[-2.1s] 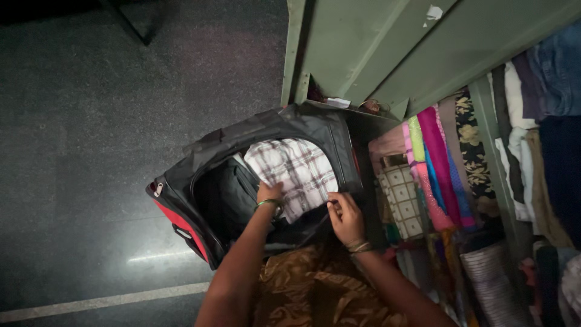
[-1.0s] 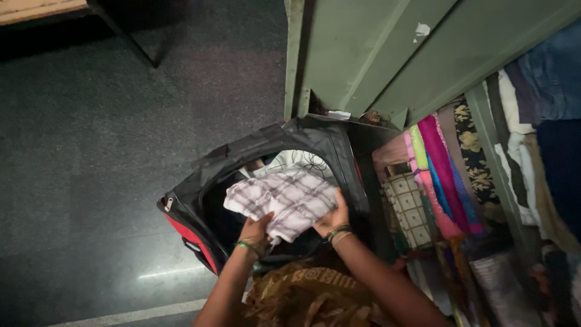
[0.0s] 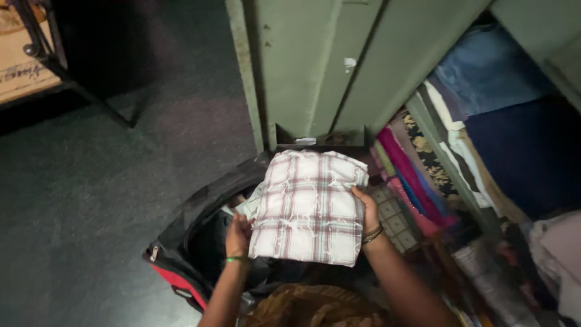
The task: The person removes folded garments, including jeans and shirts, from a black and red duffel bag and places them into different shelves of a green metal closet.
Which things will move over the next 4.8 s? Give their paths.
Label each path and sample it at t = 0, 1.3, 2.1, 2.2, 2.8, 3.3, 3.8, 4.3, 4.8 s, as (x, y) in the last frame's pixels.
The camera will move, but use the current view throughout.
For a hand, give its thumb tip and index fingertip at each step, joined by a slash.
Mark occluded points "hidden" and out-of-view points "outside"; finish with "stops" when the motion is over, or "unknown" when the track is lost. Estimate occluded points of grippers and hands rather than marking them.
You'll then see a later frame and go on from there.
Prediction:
white and maroon plaid shirt: (310, 207) (426, 205) outside (580, 167) (560, 162) (562, 167) (555, 173) (532, 160) (555, 156)
left hand: (237, 220)/(246, 217) (402, 206)/(408, 192) (580, 140)/(580, 97) (579, 132)/(577, 98) (552, 127)/(549, 110) outside outside/(576, 139) (532, 201)/(540, 163) (393, 217)/(383, 186)
right hand: (354, 188)/(337, 182) (477, 218)/(460, 210) outside outside outside outside (579, 135)/outside (556, 131)/(571, 122) (482, 150)/(503, 128)

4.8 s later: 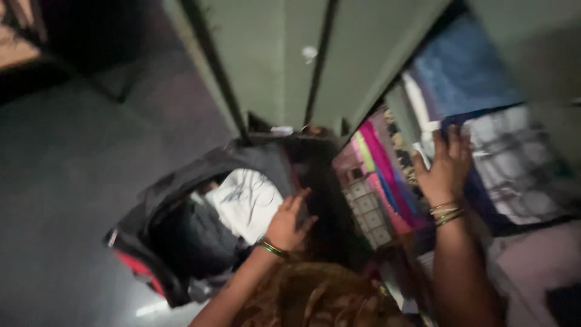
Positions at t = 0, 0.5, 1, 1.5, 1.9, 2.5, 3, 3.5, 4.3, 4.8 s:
white shirt with dark line drawings: (247, 202) (247, 202) (248, 194) (255, 197) (246, 200) (240, 207) (243, 211) (250, 208) (205, 199) (225, 202)
left hand: (313, 219)/(306, 188) (240, 229)/(230, 213) (237, 206)/(220, 205) (240, 199)/(223, 200) (230, 215)/(222, 212) (215, 218)/(220, 207) (193, 218)/(217, 197) (198, 208)/(212, 201) (202, 201)/(217, 186) (213, 199)/(230, 186)
right hand: (414, 154)/(436, 133) (266, 197)/(259, 194) (267, 213)/(258, 211) (275, 217)/(266, 212) (263, 206)/(260, 191) (257, 178)/(261, 173) (252, 189)/(242, 192) (261, 193)/(248, 193) (183, 231)/(179, 197) (252, 161)/(266, 150)

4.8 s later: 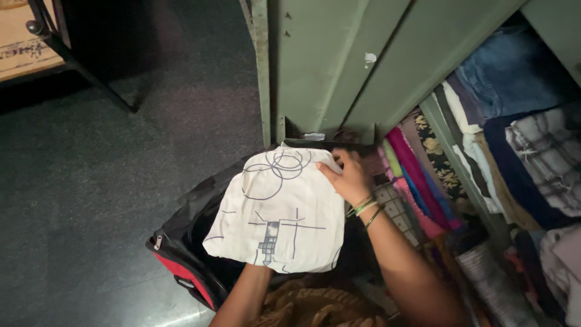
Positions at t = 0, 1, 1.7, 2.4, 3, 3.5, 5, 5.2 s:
white shirt with dark line drawings: (280, 209) (306, 212) (359, 197) (503, 158) (495, 118) (495, 110) (521, 85) (512, 75)
left hand: (270, 205)/(284, 193) (297, 198)/(313, 194) (363, 173)/(377, 175) (535, 129)/(508, 82) (544, 51)/(539, 16) (570, 86)/(575, 41) (445, 148)/(445, 110) (429, 154)/(426, 118)
right hand: (320, 165)/(333, 154) (384, 178)/(365, 175) (440, 197)/(418, 180) outside/(578, 143) outside outside (505, 62)/(514, 51) (462, 95)/(466, 85)

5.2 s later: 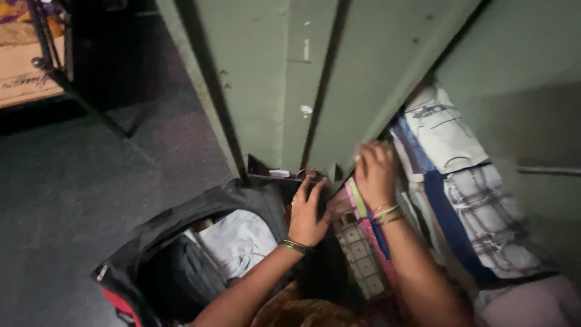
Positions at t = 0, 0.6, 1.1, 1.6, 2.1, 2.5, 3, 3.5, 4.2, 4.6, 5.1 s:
dark grey folded garment: (182, 272) (182, 272) (182, 272) (193, 270) (200, 269) (199, 270) (171, 265) (225, 260) (269, 252) (354, 238) (493, 252)
left hand: (330, 211)/(323, 179) (236, 263)/(217, 244) (199, 284)/(181, 285) (186, 286)/(187, 286) (184, 287)/(180, 288) (187, 281)/(177, 283) (182, 262)/(182, 250) (195, 274)/(207, 252) (239, 243)/(253, 232) (304, 224)/(317, 208) (445, 245)/(451, 212)
right hand: (358, 157)/(361, 148) (240, 244)/(235, 238) (215, 273)/(206, 270) (221, 272)/(213, 269) (225, 269)/(221, 266) (223, 270)/(218, 266) (237, 264)/(231, 260) (253, 244)/(247, 239) (307, 253)/(296, 248) (381, 250)/(370, 247) (518, 267)/(512, 248)

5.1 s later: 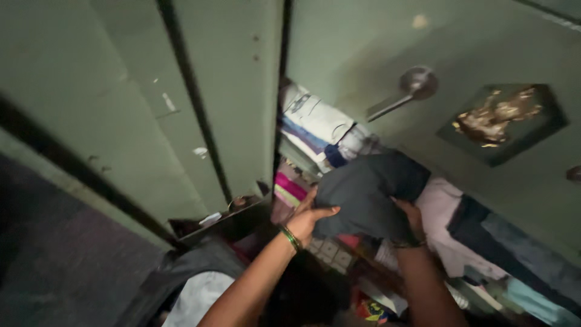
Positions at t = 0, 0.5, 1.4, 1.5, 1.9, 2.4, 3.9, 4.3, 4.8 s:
dark grey folded garment: (370, 195) (387, 160) (382, 156) (384, 154) (378, 160) stops
left hand: (335, 211)/(331, 183) (367, 149)/(367, 129) (363, 160)/(367, 139) (368, 165)/(371, 143) (345, 196)/(352, 170) (282, 232)/(282, 203) outside outside outside
right hand: (393, 195)/(385, 184) (435, 144)/(433, 136) (403, 162)/(416, 155) (394, 166)/(406, 159) (368, 177)/(383, 165) (286, 209)/(292, 206) outside outside outside

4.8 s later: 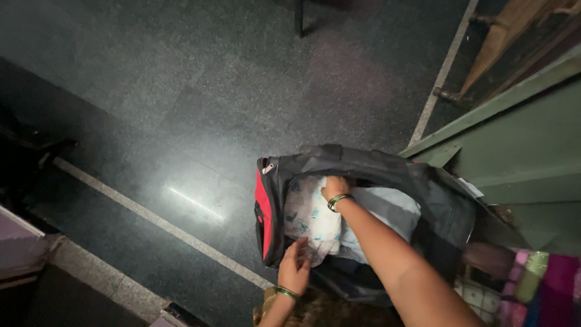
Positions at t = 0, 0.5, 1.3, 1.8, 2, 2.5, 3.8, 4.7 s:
white shirt with teal floral print: (313, 216) (308, 212) (321, 218) (366, 261) (395, 266) (437, 247) outside outside
left hand: (308, 257)/(305, 239) (308, 252)/(304, 236) (315, 237)/(329, 237) (342, 230)/(364, 221) (370, 239)/(394, 232) (439, 237)/(464, 237) outside outside
right hand: (324, 188)/(328, 180) (312, 219)/(316, 203) (347, 254)/(351, 238) (401, 323)/(402, 285) (415, 297)/(433, 261) (495, 308)/(470, 288) outside outside

